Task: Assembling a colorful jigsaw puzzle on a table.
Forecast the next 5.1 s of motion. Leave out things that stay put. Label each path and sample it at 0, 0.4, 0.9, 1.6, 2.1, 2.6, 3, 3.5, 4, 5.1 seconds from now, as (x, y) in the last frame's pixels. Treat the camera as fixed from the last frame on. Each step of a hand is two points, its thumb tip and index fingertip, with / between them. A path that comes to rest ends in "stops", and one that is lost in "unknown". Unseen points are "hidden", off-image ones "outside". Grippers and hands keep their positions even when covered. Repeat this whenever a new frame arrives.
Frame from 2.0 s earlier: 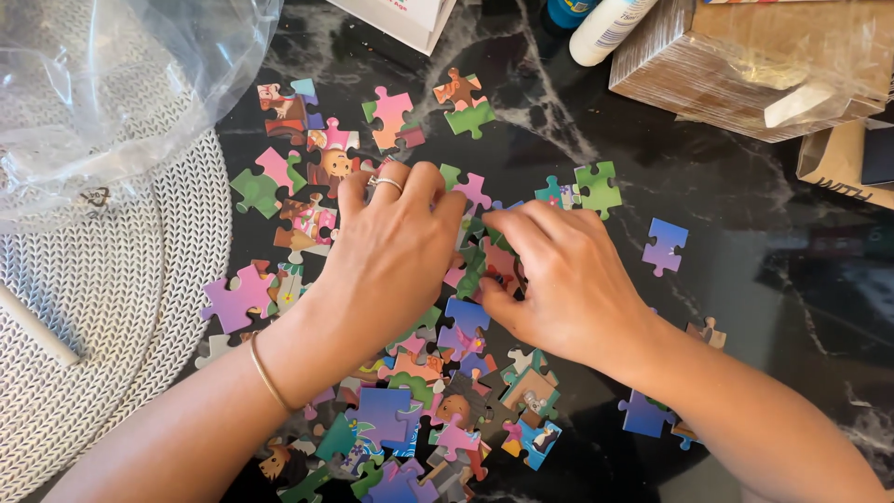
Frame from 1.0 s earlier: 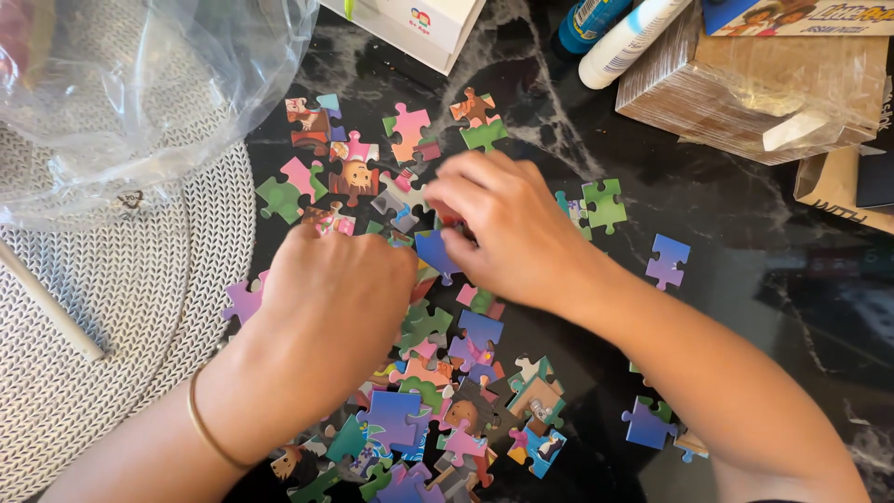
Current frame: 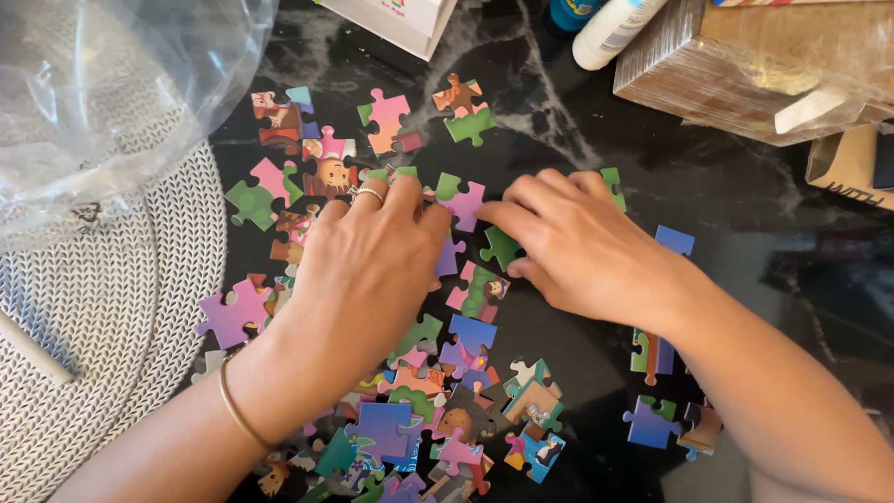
blue-purple corner puzzle piece: (675, 242) (675, 242) (675, 242) (675, 242) (675, 242) (675, 242) (675, 242) (675, 242) (675, 242) (694, 274)
blue-purple edge puzzle piece: (447, 256) (451, 264) (539, 352) (687, 496) (670, 489) (676, 491) (670, 483) (684, 488) (740, 319) (694, 255)
half green, half blue puzzle piece: (500, 246) (502, 254) (607, 325) (736, 502) (706, 496) outside (724, 498) outside (807, 370) (765, 347)
left hand: (410, 256)/(416, 231) (414, 272)/(429, 231) (488, 346)/(523, 322) (654, 499)/(667, 472) outside/(654, 439) outside/(661, 465) (635, 494)/(650, 456) (644, 492)/(668, 459) (711, 297)/(718, 290) (650, 271)/(665, 244)
right hand: (520, 273)/(480, 215) (517, 278)/(496, 240) (592, 342)/(610, 315) outside/(721, 483) outside/(708, 460) outside/(709, 467) outside/(722, 457) outside/(721, 460) (758, 390)/(807, 332) (705, 281)/(719, 276)

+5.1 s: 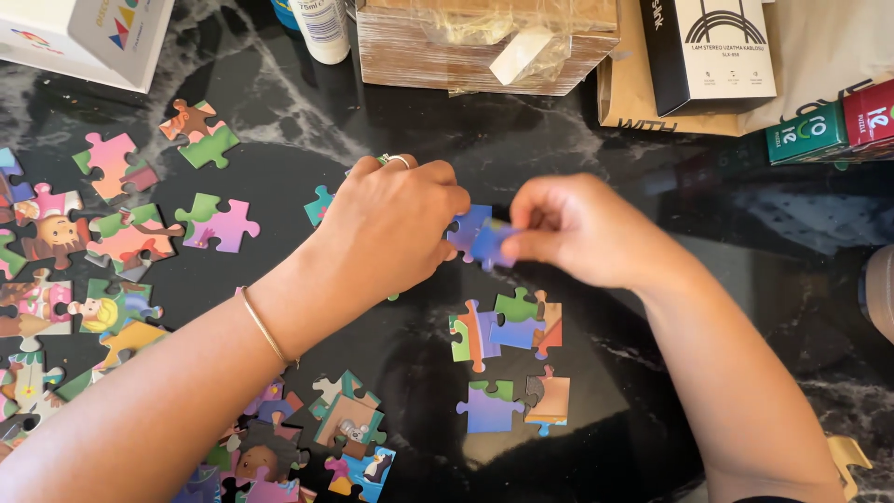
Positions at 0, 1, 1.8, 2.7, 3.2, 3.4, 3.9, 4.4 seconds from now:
blue-purple corner puzzle piece: (494, 245) (486, 260) (496, 244) (458, 244) (466, 242) (472, 241) (493, 257) (505, 250)
blue-purple edge puzzle piece: (468, 228) (476, 324) (458, 296) (460, 285) (458, 282) (447, 273) (461, 244) (476, 239)
left hand: (444, 252)/(448, 222) (473, 302)/(451, 328) (457, 319)/(440, 266) (470, 310)/(407, 252) (456, 303)/(416, 252) (405, 275)/(416, 259) (437, 264)/(467, 232) (465, 273)/(477, 248)
right hand: (507, 249)/(519, 240) (504, 271)/(506, 247) (515, 253)/(514, 235) (469, 247)/(465, 220) (469, 272)/(473, 229) (485, 298)/(481, 260) (526, 291)/(520, 257) (527, 349)/(528, 290)

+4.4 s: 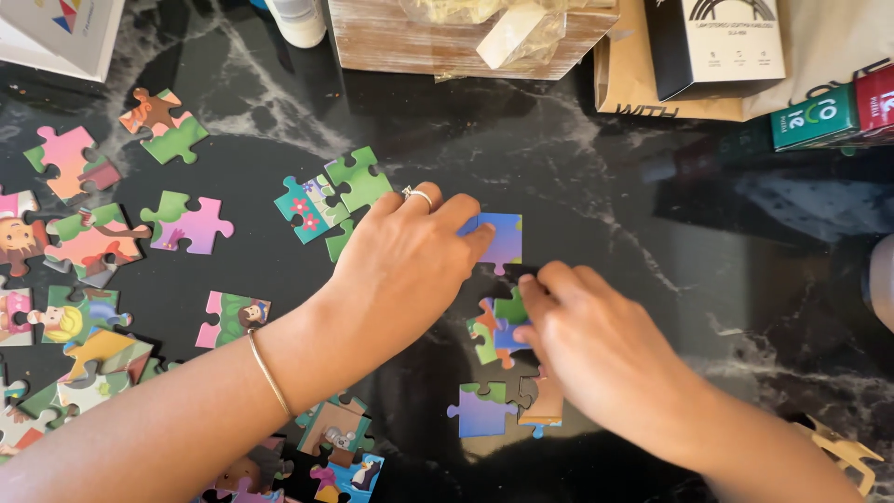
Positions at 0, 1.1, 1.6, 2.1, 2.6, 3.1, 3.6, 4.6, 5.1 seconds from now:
blue-purple corner puzzle piece: (503, 239) (501, 221) stops
blue-purple edge puzzle piece: (472, 228) (453, 219) stops
half green, half blue puzzle piece: (511, 321) (475, 327) stops
blue puzzle piece with pink figure: (210, 364) (210, 364) (210, 364) (210, 364) (210, 364) (261, 377) (412, 273) (417, 291) (417, 291)
left hand: (461, 265)/(473, 237) (35, 387)/(49, 327) (120, 425)/(40, 318) (151, 444)/(84, 328) (143, 408)/(110, 338) (144, 429)/(127, 359) (325, 406)/(341, 319) (304, 291)/(291, 195) (86, 447)/(59, 362)
right hand: (526, 343)/(527, 281) (278, 472)/(233, 388) (192, 435)/(126, 346) (233, 396)/(199, 296) (249, 407)/(202, 334) (275, 387)/(281, 359) (418, 278)/(438, 249) (347, 254)/(328, 202) (206, 426)/(179, 381)

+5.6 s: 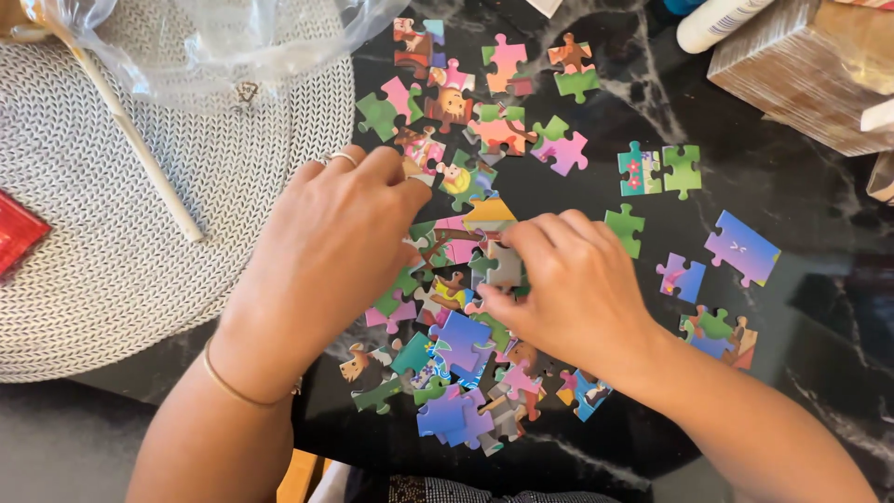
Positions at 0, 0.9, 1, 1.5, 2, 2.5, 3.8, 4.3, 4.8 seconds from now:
half green, half blue puzzle piece: (712, 333) (712, 333) (712, 333) (712, 333) (712, 333) (712, 333) (645, 346) (622, 332) (620, 337)
tan puzzle piece with teal edge: (607, 358) (607, 358) (607, 358) (607, 358) (638, 388) (767, 392) (790, 402) (772, 421) (740, 408)
green, orange and blue striped puzzle piece: (735, 358) (735, 358) (735, 358) (735, 358) (735, 358) (735, 358) (713, 364) (716, 365) (702, 356)
blue-purple puzzle piece with green corners: (697, 407) (697, 407) (697, 407) (697, 407) (697, 407) (697, 407) (712, 430) (722, 427) (724, 438)
white and green puzzle piece: (500, 265) (523, 233) stops
left hand: (409, 255)/(408, 204) (461, 326)/(456, 300) (463, 319)/(477, 294) (531, 432)/(578, 367) (576, 417)/(600, 369) (654, 421)/(675, 392) (644, 463)/(672, 420) (628, 439)/(668, 396) (629, 446)/(684, 412)
right hand: (494, 286)/(509, 251) (505, 290)/(488, 234) (544, 276)/(544, 219) (604, 393)/(627, 347) (611, 399)/(627, 370) (772, 402)/(768, 375) (800, 413)/(797, 399) (762, 442)/(760, 404) (708, 441)/(705, 402)

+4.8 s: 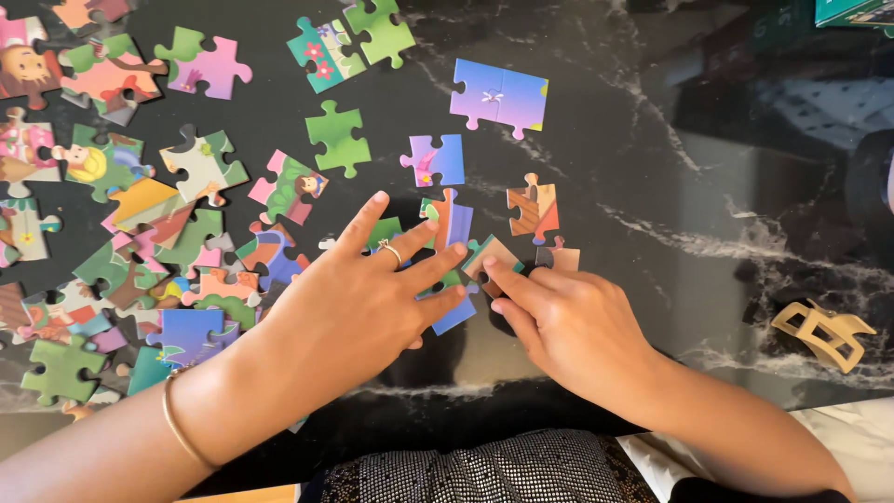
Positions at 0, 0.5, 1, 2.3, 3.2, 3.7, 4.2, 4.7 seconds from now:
half green, half blue puzzle piece: (386, 235) (349, 233) (350, 235) (340, 251) (478, 201) (468, 211) (465, 201) (465, 201)
tan puzzle piece with teal edge: (493, 264) (478, 227) (461, 216) (461, 216) hidden hidden hidden hidden
green, orange and blue striped puzzle piece: (447, 224) (399, 223) (412, 231) hidden (440, 241) stops
blue-purple puzzle piece with green corners: (451, 307) (422, 309) (444, 310) stops
left hand: (416, 345)/(466, 287) (377, 341)/(424, 292) (371, 344)/(399, 302) (270, 306)/(270, 215) (308, 313)/(305, 224) (278, 272)/(277, 206) (206, 305)/(195, 244) (104, 273)/(35, 185)
right hand: (503, 306)/(493, 268) (479, 269)/(487, 222) (449, 281)/(417, 248) (352, 301)/(333, 233) (484, 238)/(477, 197) (468, 249)/(470, 213) (284, 319)/(267, 269) (179, 312)/(130, 238)

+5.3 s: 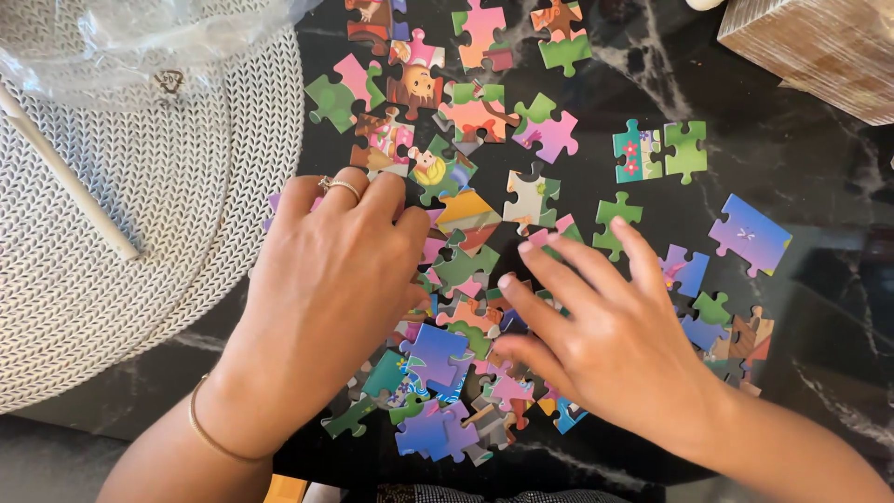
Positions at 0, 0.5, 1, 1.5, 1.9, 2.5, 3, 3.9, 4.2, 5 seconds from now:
yellow and gray puzzle piece: (465, 211) (450, 213) (458, 241) hidden hidden hidden (470, 271) (805, 381) (794, 373) (774, 332)
left hand: (412, 288)/(402, 232) (411, 301)/(380, 247) (400, 277)/(362, 240) (458, 263)/(460, 218) (447, 301)/(431, 257) (435, 294)/(419, 236) (468, 305)/(453, 238) (749, 481)/(836, 426) (714, 437)/(822, 355) (682, 426)/(779, 379)
right hand: (501, 349)/(515, 285) (445, 269)/(452, 215) (467, 259)/(467, 203) (478, 280)/(505, 268) (539, 168)/(567, 127) (452, 276)/(464, 224) (508, 292)/(524, 290) (846, 401)/(840, 390) (838, 387)/(826, 378) (813, 342)/(807, 332)

